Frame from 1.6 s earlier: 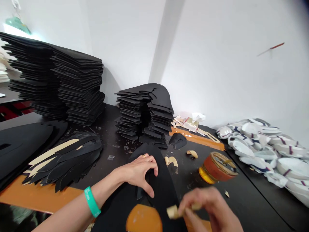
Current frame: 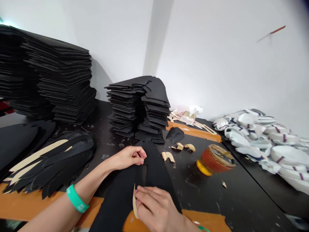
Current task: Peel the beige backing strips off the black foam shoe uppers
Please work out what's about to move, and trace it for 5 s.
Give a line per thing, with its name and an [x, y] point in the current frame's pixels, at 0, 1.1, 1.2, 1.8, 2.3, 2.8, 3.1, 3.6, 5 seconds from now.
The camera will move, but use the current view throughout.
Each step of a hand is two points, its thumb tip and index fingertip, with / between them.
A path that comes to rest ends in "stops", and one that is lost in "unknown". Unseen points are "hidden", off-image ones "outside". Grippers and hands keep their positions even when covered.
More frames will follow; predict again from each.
black foam shoe upper: [142, 184] [142, 184] [142, 184] [31, 185] outside [5, 146] stops
black foam shoe upper: [142, 84] [142, 84] [142, 84] [142, 84] [142, 84] [143, 85] [142, 94] [143, 191] [147, 185]
black U-shaped reinforcement piece: hidden hidden hidden hidden hidden [68, 154] [71, 157] [71, 153] [149, 161]
beige backing strip: [135, 203] [172, 187] [184, 189] [173, 148] [175, 137] stops
left hand: [146, 162]/[146, 159] [144, 191]/[139, 157] [143, 190]/[137, 157] unknown
right hand: [141, 202]/[136, 205] [176, 197]/[183, 213] [175, 187]/[180, 197] [173, 150]/[172, 148] [157, 103]/[152, 91] [155, 104]/[156, 99] [169, 129]/[167, 125] outside [151, 156]/[150, 158]

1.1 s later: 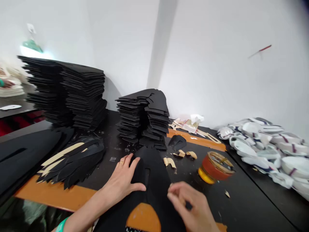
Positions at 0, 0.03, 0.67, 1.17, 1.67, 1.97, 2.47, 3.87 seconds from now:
black foam shoe upper: [146, 186] [146, 186] [74, 176] outside [46, 144] stops
black foam shoe upper: [146, 96] [146, 96] [146, 96] [146, 96] [147, 97] [145, 106] [145, 188] [149, 185]
black U-shaped reinforcement piece: hidden hidden hidden hidden [84, 154] [86, 157] [87, 153] [151, 164]
beige backing strip: [171, 188] [182, 190] [174, 154] [176, 143] stops
right hand: [174, 197]/[180, 212] [174, 188]/[178, 198] [175, 156]/[173, 154] [159, 113]/[154, 103] [157, 114]/[158, 109] [167, 134]/[165, 130] outside [153, 159]/[152, 162]

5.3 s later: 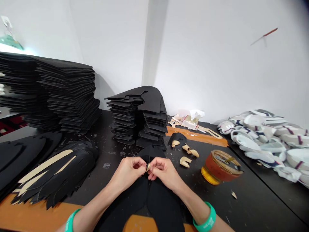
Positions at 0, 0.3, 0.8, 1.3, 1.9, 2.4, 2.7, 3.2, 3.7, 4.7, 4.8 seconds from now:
black U-shaped reinforcement piece: [147, 171] [147, 167] [149, 167] [149, 167] [147, 159] [145, 159] [147, 172] [151, 179] stops
beige backing strip: [148, 168] [150, 164] [159, 170] [162, 168] [154, 158] [152, 155] hidden hidden hidden hidden hidden
beige backing strip: hidden hidden hidden [150, 160] [148, 148] [145, 149] [143, 169] [151, 186] [151, 181] stops
left hand: [144, 167]/[146, 170] [143, 165]/[145, 167] [144, 166]/[145, 167] [149, 164]/[146, 168] [141, 154]/[138, 159] [136, 154]/[136, 151] [133, 161]/[136, 155] [147, 168]/[142, 169] [147, 164]/[143, 168] stops
right hand: [150, 169]/[150, 170] [153, 161]/[155, 162] [156, 157]/[161, 160] [155, 166]/[159, 171] [161, 156]/[164, 151] [154, 169]/[151, 172] [158, 171]/[160, 173] [161, 171]/[165, 173] [160, 167]/[162, 171] stops

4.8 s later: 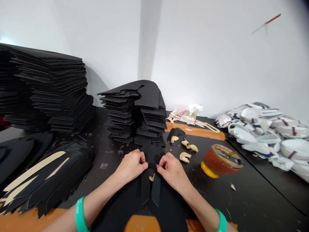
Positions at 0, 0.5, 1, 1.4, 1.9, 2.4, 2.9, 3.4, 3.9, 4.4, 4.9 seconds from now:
black U-shaped reinforcement piece: [151, 176] [151, 176] [144, 181] [142, 180] [139, 180] [139, 186] [140, 186] [141, 188] [142, 190] [139, 188] [136, 178]
beige backing strip: hidden hidden hidden hidden [143, 164] [151, 207] [151, 224] [151, 229] [191, 220] [201, 139] [201, 139]
beige backing strip: [151, 179] [151, 179] [142, 184] [142, 184] [142, 184] [142, 184] hidden hidden hidden hidden [132, 166]
left hand: [145, 162]/[144, 165] [148, 162]/[143, 165] [133, 168]/[126, 170] [131, 172]/[138, 171] [141, 166]/[144, 166] [140, 173]/[145, 170] [145, 178]/[146, 177] [150, 185]/[147, 179] [152, 197]/[147, 179] [143, 187]/[146, 178] [132, 149]/[143, 162]
right hand: [161, 166]/[161, 169] [161, 165]/[167, 166] [162, 170]/[155, 169] [165, 177]/[149, 169] [152, 178]/[141, 177] [157, 198]/[152, 204] [155, 211]/[149, 216] [156, 215]/[149, 218] [202, 215]/[201, 215] [172, 168]/[168, 165] [137, 172]/[132, 178]

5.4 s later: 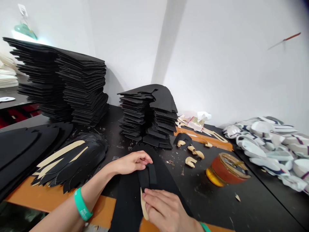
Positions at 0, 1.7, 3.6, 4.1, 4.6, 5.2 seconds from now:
black U-shaped reinforcement piece: [147, 175] [151, 183] hidden [19, 142] stops
beige backing strip: [144, 206] [171, 165] hidden [186, 163] [205, 161] [205, 161]
left hand: [149, 168]/[153, 165] [151, 215]/[163, 173] unknown
right hand: [149, 204]/[147, 209] [186, 191]/[177, 179] unknown

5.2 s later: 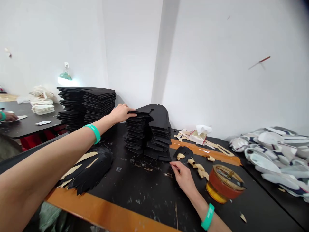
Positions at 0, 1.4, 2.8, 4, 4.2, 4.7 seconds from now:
black foam shoe upper: [151, 111] [148, 191] [146, 195] stops
black U-shaped reinforcement piece: hidden hidden [105, 167] [150, 173] stops
left hand: [136, 115]/[135, 110] [115, 199]/[122, 175] [106, 170]/[114, 165] [153, 169]/[152, 170] [153, 170]/[152, 171] [152, 172]/[153, 175]
right hand: [173, 166]/[169, 164] [165, 190]/[167, 169] [167, 157]/[165, 159] [156, 167]/[155, 172] [155, 171]/[155, 174] [154, 172]/[153, 176]

